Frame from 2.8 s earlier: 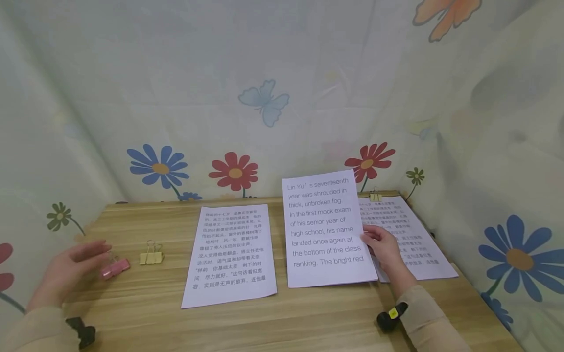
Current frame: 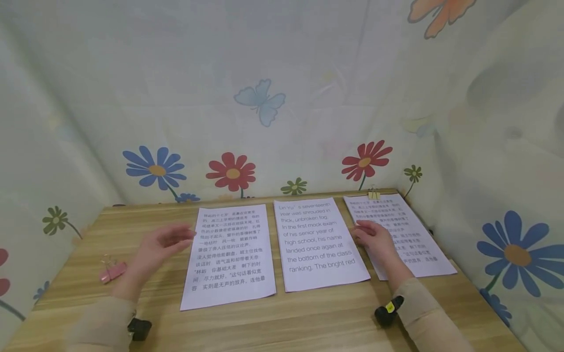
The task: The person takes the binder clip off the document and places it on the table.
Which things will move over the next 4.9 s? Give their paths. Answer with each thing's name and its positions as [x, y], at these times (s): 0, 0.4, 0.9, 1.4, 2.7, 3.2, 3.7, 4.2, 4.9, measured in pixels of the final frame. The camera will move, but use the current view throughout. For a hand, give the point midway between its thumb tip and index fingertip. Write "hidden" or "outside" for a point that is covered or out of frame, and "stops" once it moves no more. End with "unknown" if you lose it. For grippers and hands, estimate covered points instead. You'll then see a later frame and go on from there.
white document with Chinese text: [399, 235] [399, 235] [399, 235] [399, 235] [399, 235] [395, 234] [395, 232] [395, 234] [401, 222]
yellow binder clip: [374, 196] [374, 196] [374, 196] [374, 196] [374, 196] [374, 195] [374, 195] [374, 195] [375, 181]
left hand: [190, 233] [220, 237] [243, 241] [266, 248] [320, 248] [336, 252] [349, 246] [352, 246] [365, 230]
right hand: [349, 224] [365, 221] [394, 221] [409, 228] [416, 238] [415, 239] [417, 238] [424, 236] [431, 230]

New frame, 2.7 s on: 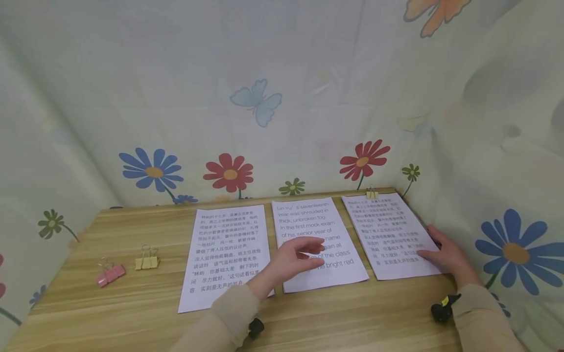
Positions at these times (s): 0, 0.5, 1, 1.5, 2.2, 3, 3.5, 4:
white document with Chinese text: [393, 234] [393, 234] [392, 232] [392, 233] [398, 222] [385, 195] [360, 202] [340, 210]
yellow binder clip: [372, 195] [373, 195] [372, 194] [372, 194] [373, 180] [364, 139] [338, 143] [316, 145]
left hand: [318, 248] [334, 252] [347, 246] [350, 246] [363, 230] [347, 184] [316, 155] [295, 142]
right hand: [414, 237] [413, 238] [415, 237] [422, 236] [429, 229] [420, 205] [396, 210] [380, 212]

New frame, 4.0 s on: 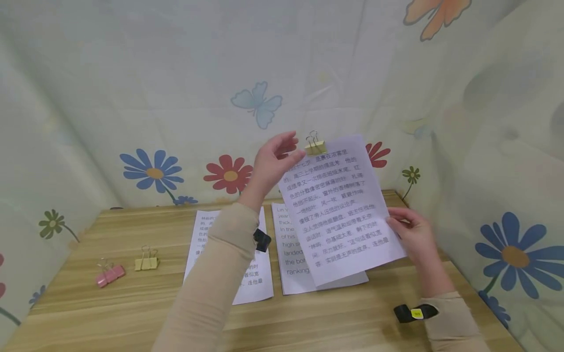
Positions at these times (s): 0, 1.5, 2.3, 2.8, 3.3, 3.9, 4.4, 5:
white document with Chinese text: [339, 212] [329, 220] [341, 215] [347, 217] [353, 216] [362, 213] [367, 215] [367, 214]
yellow binder clip: [316, 147] [288, 150] [265, 181] [223, 203] [190, 218] [174, 241] [175, 246] [173, 252]
left hand: [295, 144] [278, 142] [255, 173] [218, 192] [185, 209] [176, 228] [177, 234] [174, 238]
right hand: [379, 214] [366, 217] [375, 221] [378, 224] [383, 226] [390, 228] [393, 228] [395, 228]

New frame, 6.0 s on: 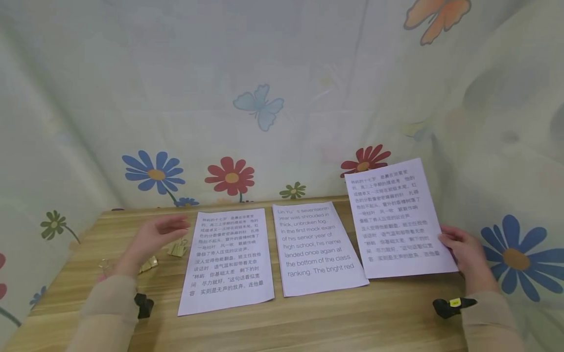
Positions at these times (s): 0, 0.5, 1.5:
white document with Chinese text: [397, 217] [399, 220] [396, 229]
left hand: [185, 223] [191, 225] [205, 236]

